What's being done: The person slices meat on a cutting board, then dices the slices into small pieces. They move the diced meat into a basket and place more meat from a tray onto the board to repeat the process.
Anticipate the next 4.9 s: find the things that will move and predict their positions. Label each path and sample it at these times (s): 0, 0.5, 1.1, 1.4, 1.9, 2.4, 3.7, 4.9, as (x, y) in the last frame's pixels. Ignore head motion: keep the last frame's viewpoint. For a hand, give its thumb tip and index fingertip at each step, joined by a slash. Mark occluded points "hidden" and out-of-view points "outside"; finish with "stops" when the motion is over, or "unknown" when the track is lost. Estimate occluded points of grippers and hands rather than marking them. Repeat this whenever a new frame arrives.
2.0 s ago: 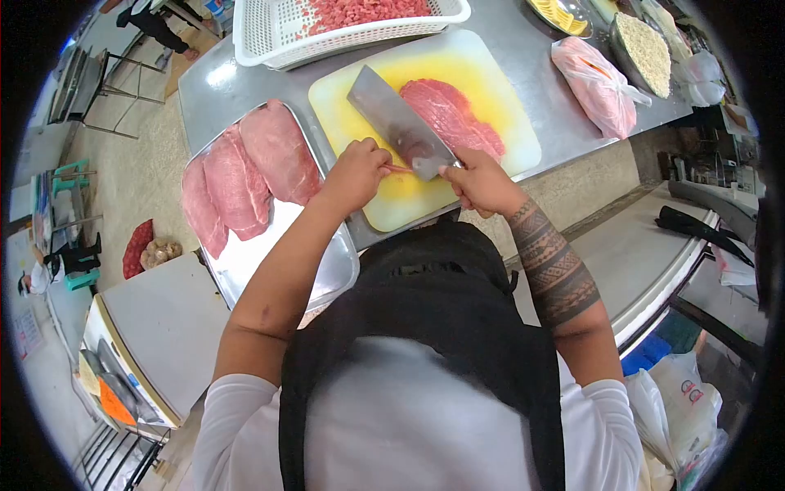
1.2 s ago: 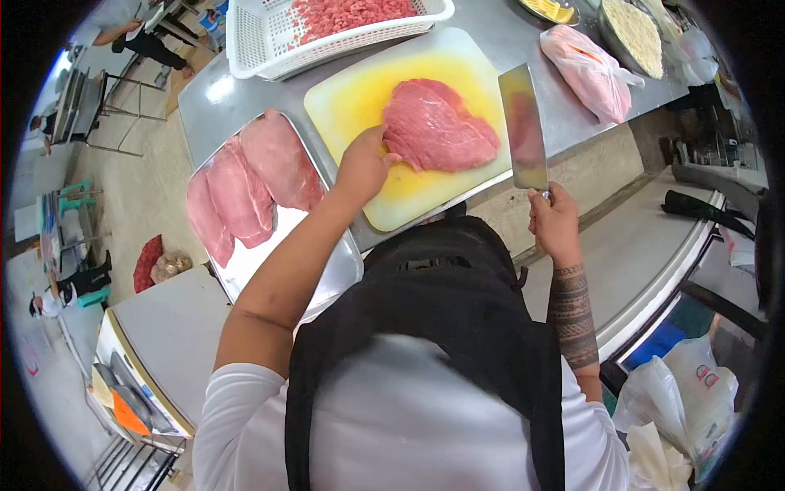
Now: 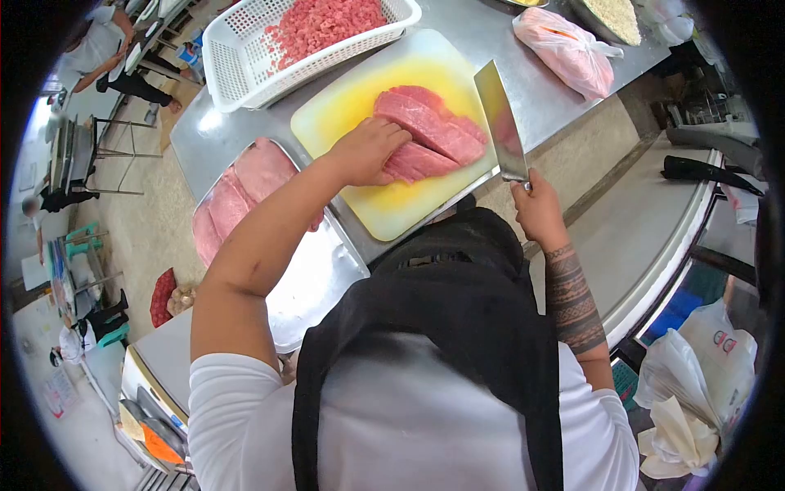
steel cleaver: (502, 125) (500, 114) (493, 105) (492, 103) (507, 121) (511, 126) (475, 120) (454, 122)
large piece of raw meat: (432, 122) (432, 122) (432, 122) (432, 122) (432, 122) (443, 132) (410, 158) (431, 131)
oblong chunk of raw meat: (415, 161) (315, 132) (316, 113) stops
left hand: (393, 180)/(409, 139) (315, 140)/(312, 142) (324, 129)/(304, 118) (326, 124)/(302, 115) (408, 151)/(419, 90) (411, 151)/(445, 110) (421, 195)/(416, 157) (417, 126)/(394, 101)
right hand: (514, 183)/(518, 184) (517, 170)/(518, 169) (515, 160)/(522, 162) (514, 158)/(519, 156) (528, 175)/(529, 171) (520, 185)/(526, 185) (516, 173)/(522, 166) (532, 192)/(524, 170)

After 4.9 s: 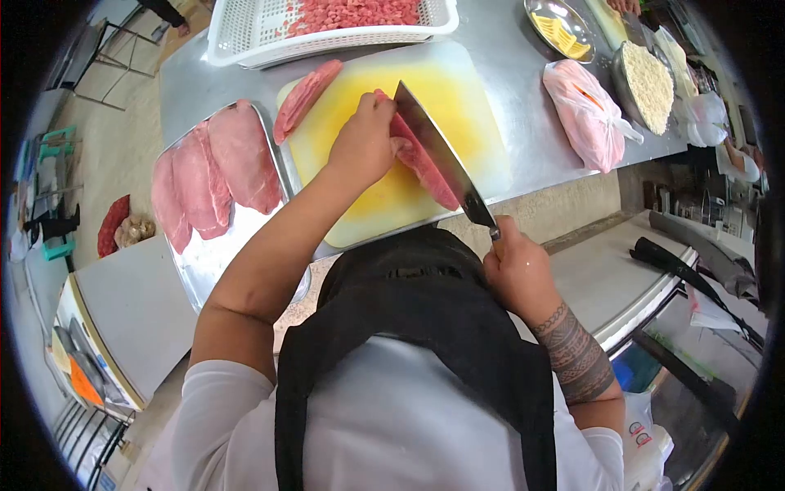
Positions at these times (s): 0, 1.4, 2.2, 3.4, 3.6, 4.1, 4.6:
steel cleaver: (444, 155) (449, 151) (403, 119) (413, 127) (429, 154) (447, 135) (428, 157)
left hand: (404, 144)/(391, 110) (414, 167)/(405, 126) (401, 158)/(400, 124) (411, 159)/(399, 122) (416, 163)/(401, 124) (422, 181)/(398, 127) (406, 161)/(395, 123)
right hand: (496, 251)/(497, 227) (495, 248)/(497, 220) (458, 204)/(458, 189) (461, 199)/(459, 189) (478, 234)/(476, 222) (496, 226)/(500, 211) (482, 252)/(485, 237)

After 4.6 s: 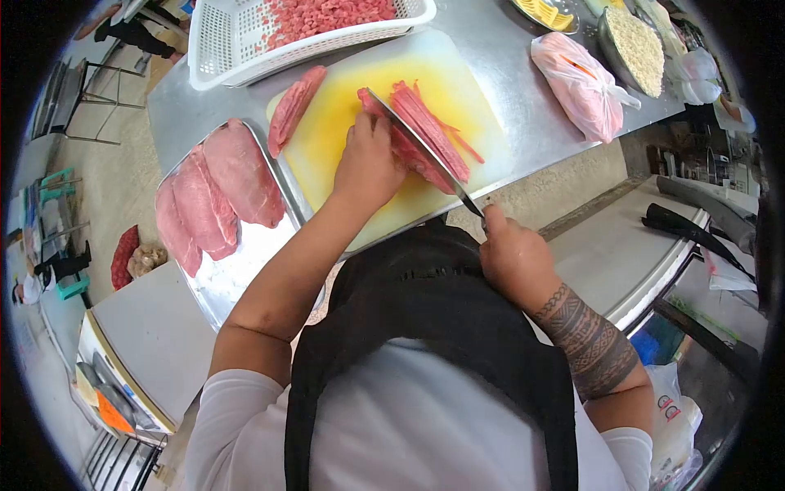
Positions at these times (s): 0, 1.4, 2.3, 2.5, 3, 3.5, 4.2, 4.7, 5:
steel cleaver: (424, 150) (425, 158) (513, 95) (508, 98) (497, 99) (483, 102) (405, 137) (394, 145) (414, 132)
large piece of raw meat: (415, 137) (417, 136) (430, 126) stops
long narrow slice of raw meat: hidden hidden (407, 146) (406, 146) (386, 160) (329, 188) stops
left hand: (403, 157)/(387, 120) (401, 158)/(386, 126) (400, 132)/(357, 128) (402, 131)/(362, 130) (376, 146)/(354, 139) (318, 168)/(295, 172) (302, 170)/(302, 166) stops
right hand: (491, 240)/(492, 224) (484, 230)/(483, 218) (542, 176)/(544, 165) (536, 168)/(541, 158) (528, 165)/(535, 153) (523, 176)/(522, 157) (454, 203)/(458, 185) (449, 210)/(455, 199) (464, 193)/(471, 184)

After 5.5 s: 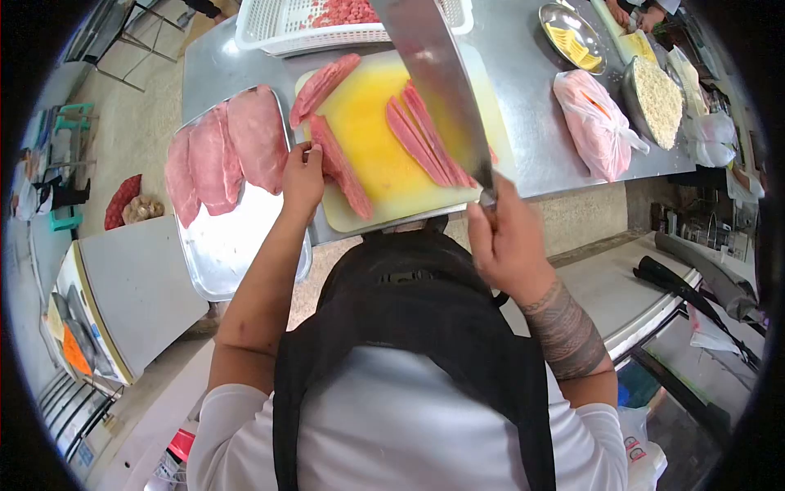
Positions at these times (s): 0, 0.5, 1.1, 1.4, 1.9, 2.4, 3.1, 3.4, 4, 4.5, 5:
steel cleaver: (442, 88) (430, 131) (411, 136) (438, 121) (407, 145) (420, 137) (452, 133) (416, 157) (436, 136) (436, 144) (425, 145)
long narrow slice of raw meat: (340, 167) (340, 167) (341, 167) (341, 167) (390, 149) (405, 149) (361, 169) (363, 165) (409, 147) stops
left hand: (316, 148)/(315, 146) (318, 146)/(317, 146) (320, 147)/(320, 147) (324, 154)/(318, 150) (381, 138)/(367, 134) (390, 152)/(385, 115) (342, 191)/(333, 178) (380, 176)/(350, 161) (403, 149)/(395, 127) stops
right hand: (469, 205)/(477, 171) (471, 191)/(478, 188) (447, 204)/(457, 201) (468, 193)/(478, 189) (445, 216)/(455, 208) (455, 210)/(464, 199) (480, 220)/(485, 197) (458, 227)/(462, 211) (473, 195)/(481, 193) (479, 208)/(487, 202) (464, 206)/(468, 200)

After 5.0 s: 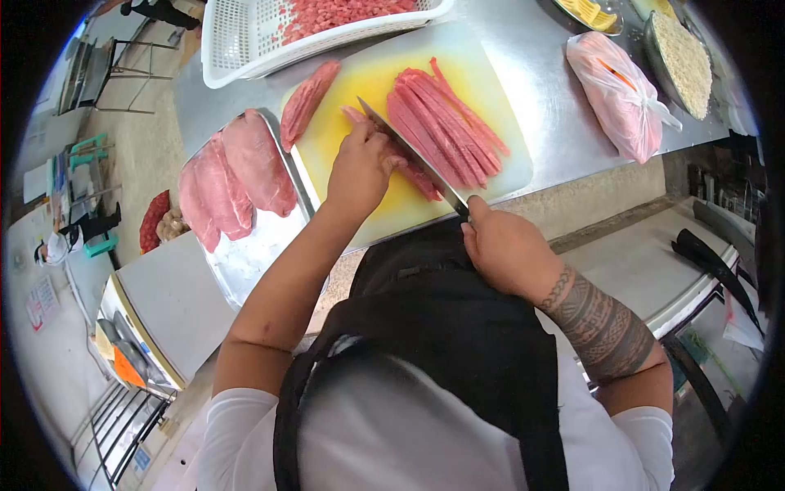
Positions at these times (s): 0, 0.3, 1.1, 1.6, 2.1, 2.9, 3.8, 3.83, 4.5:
steel cleaver: (416, 158) (395, 130) (412, 149) (380, 129) (399, 146) (392, 140) (447, 116) (446, 116) (521, 128)
large piece of raw meat: (446, 126) (446, 126) (446, 126) (446, 126) (446, 126) (446, 126) (430, 124) (430, 124) (446, 132)
left hand: (399, 162)/(386, 142) (402, 163)/(389, 146) (370, 130)/(352, 114) (367, 130)/(353, 115) (369, 131)/(351, 115) (369, 132)/(348, 116) (454, 129)/(397, 107) (455, 129)/(396, 107) (415, 164)/(479, 120)
right hand: (463, 223)/(470, 214) (444, 189)/(455, 182) (467, 222)/(476, 207) (431, 192)/(441, 182) (453, 209)/(465, 199) (437, 201)/(449, 194) (495, 190)/(497, 176) (494, 191)/(496, 176) (536, 211)/(540, 198)

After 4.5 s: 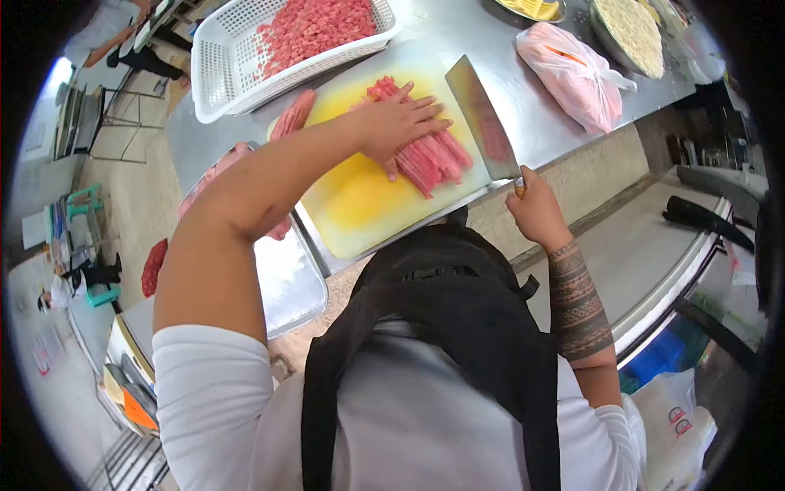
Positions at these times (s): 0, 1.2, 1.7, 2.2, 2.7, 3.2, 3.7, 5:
steel cleaver: (483, 122) (411, 118) (453, 112) (467, 125) (418, 146) (432, 129) (440, 129) (374, 113)
large piece of raw meat: (417, 139) (360, 174) (359, 181) (355, 176) (354, 173) (354, 174) (355, 168) (350, 177)
left hand: (394, 172)/(444, 122) (416, 166)/(367, 130) (449, 162)/(440, 136) (387, 140)/(381, 137) (408, 166)/(366, 127) (407, 163)/(371, 131) (387, 135)/(369, 128) (385, 142)/(374, 130)
right hand: (512, 195)/(514, 183) (473, 165)/(471, 153) (498, 172)/(502, 160) (502, 187)/(504, 171) (474, 205)/(476, 192) (473, 185)/(477, 172) (489, 180)/(485, 158) (430, 160)/(428, 141)

